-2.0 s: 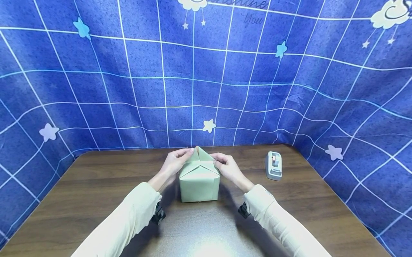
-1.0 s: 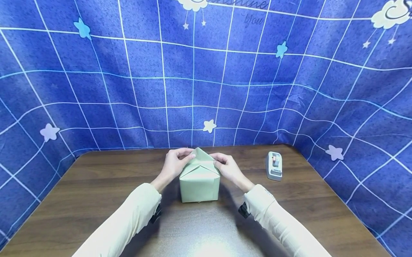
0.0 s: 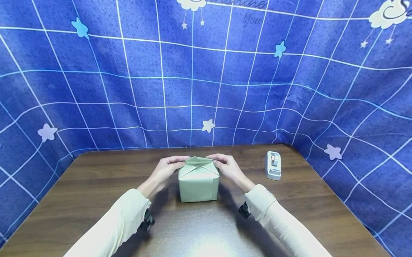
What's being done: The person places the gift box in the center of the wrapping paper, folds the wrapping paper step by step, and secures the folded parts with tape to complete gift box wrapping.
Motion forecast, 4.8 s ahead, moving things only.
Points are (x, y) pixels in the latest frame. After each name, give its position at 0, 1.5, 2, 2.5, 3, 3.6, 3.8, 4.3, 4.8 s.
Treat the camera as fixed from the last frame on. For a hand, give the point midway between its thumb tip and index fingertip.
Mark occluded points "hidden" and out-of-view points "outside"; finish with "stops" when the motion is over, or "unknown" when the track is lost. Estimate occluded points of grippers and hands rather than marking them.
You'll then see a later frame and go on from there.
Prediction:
left hand: (183, 160) (181, 166) (184, 172) (187, 175) stops
right hand: (206, 160) (206, 161) (205, 162) (206, 162) (224, 156) (264, 157) (271, 161) (273, 172) (271, 170)

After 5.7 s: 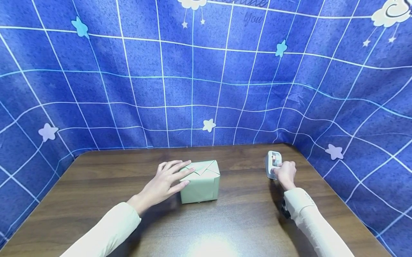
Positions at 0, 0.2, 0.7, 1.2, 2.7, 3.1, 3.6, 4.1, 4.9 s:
piece of clear tape: hidden hidden hidden hidden (277, 173) (277, 173) (278, 175) (276, 163) (250, 159)
right hand: (272, 169) (272, 168) (275, 167) (274, 169) (274, 174) (275, 176) (278, 176) (274, 167) (246, 159)

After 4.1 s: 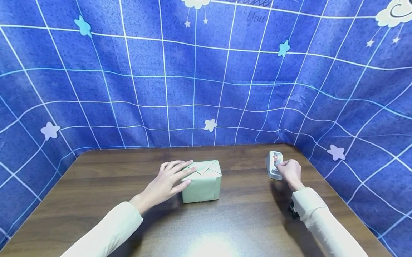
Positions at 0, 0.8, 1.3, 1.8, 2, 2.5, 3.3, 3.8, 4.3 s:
piece of clear tape: (277, 163) (252, 159) (235, 165) (224, 165) (220, 167) (210, 176) (204, 174) stops
right hand: (275, 167) (248, 159) (231, 161) (220, 164) (216, 168) (206, 177) (201, 174) stops

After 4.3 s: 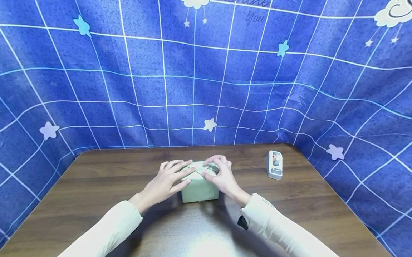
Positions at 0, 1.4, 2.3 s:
left hand: (189, 176) (189, 175) (180, 170)
right hand: (199, 171) (200, 178) (213, 166)

